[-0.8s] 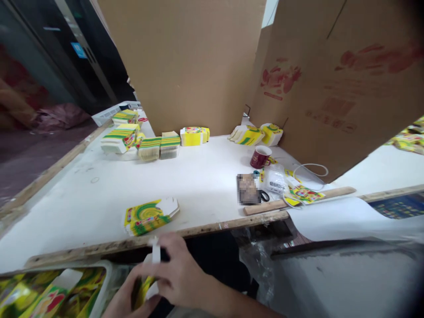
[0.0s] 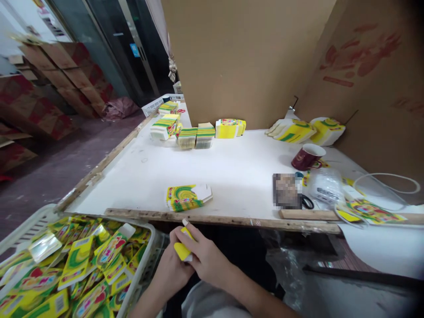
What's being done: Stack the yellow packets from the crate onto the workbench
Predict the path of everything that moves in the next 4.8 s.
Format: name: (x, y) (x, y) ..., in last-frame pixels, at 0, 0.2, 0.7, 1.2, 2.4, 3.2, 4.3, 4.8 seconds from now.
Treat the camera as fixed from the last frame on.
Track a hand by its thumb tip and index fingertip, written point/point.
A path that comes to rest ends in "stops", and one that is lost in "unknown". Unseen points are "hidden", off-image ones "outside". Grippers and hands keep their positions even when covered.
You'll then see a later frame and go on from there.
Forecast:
small yellow-green carton: (185, 245) (187, 240) (174, 245) (168, 248) hidden hidden hidden hidden
small yellow-green carton: (188, 194) (188, 194) (188, 194) (188, 194) (188, 183) (137, 232) (168, 241) (174, 232)
white plastic crate of yellow cartons: (70, 269) (70, 269) (70, 269) (70, 269) (70, 269) (70, 269) (70, 269) outside
left hand: (191, 256)/(190, 234) (185, 253)/(182, 230) (172, 258)/(173, 235) (166, 260)/(165, 237) (111, 273)/(104, 262) (119, 220)/(138, 217) (163, 267)/(153, 244) (134, 301)/(133, 297)
right hand: (186, 256)/(179, 227) (194, 242)/(181, 226) (184, 253)/(170, 243) (172, 258)/(164, 239) (196, 196)/(194, 181) (153, 254)/(151, 232) (189, 235)/(178, 235) (192, 232)/(185, 228)

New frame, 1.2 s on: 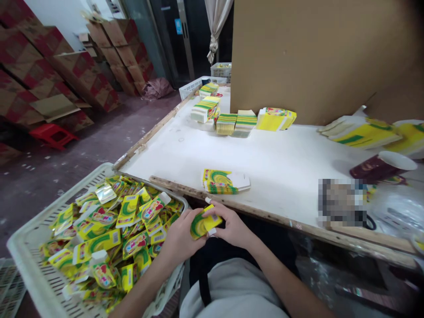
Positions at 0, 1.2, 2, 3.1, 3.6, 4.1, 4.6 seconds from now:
small yellow-green carton: (225, 180) (227, 168) (185, 201) (204, 216) (213, 210) (213, 209) (214, 206)
left hand: (202, 232)/(202, 212) (152, 228)/(147, 218) (174, 187)/(186, 189) (196, 237)/(188, 215) (167, 255)/(165, 251) (160, 246)/(155, 243) (157, 251)/(153, 247)
right hand: (210, 232)/(204, 214) (234, 183)/(234, 167) (196, 224)/(195, 204) (225, 216)/(215, 214) (230, 215)/(224, 209) (232, 213)/(224, 207) (231, 211)/(226, 204)

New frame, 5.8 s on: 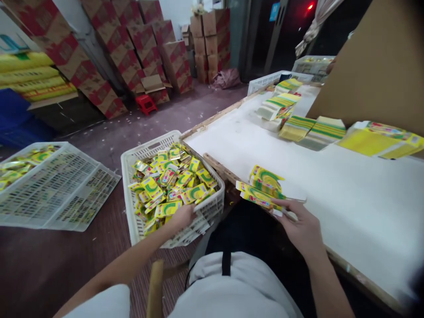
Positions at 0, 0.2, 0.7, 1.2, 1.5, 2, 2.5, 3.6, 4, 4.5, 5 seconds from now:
small yellow-green carton: (260, 197) (258, 201) (247, 192) (244, 191) (244, 192) (239, 196) (249, 215) (249, 212) (247, 204) (244, 201) (226, 187)
left hand: (198, 216)/(195, 212) (200, 218)/(196, 215) (194, 183)/(190, 171) (175, 161)/(164, 153) (182, 174)/(175, 162) (204, 188)/(204, 171) (244, 232)/(251, 209) (243, 224)/(247, 207) (240, 212)/(243, 194) (239, 208)/(242, 190) (223, 192)/(222, 178)
right hand: (277, 210)/(273, 202) (276, 211)/(272, 203) (265, 204)/(263, 197) (261, 204)/(260, 197) (261, 205)/(260, 198) (260, 210)/(250, 203) (256, 221)/(247, 219) (244, 215)/(251, 196) (252, 214)/(250, 195) (253, 211)/(246, 200) (254, 204)/(259, 181)

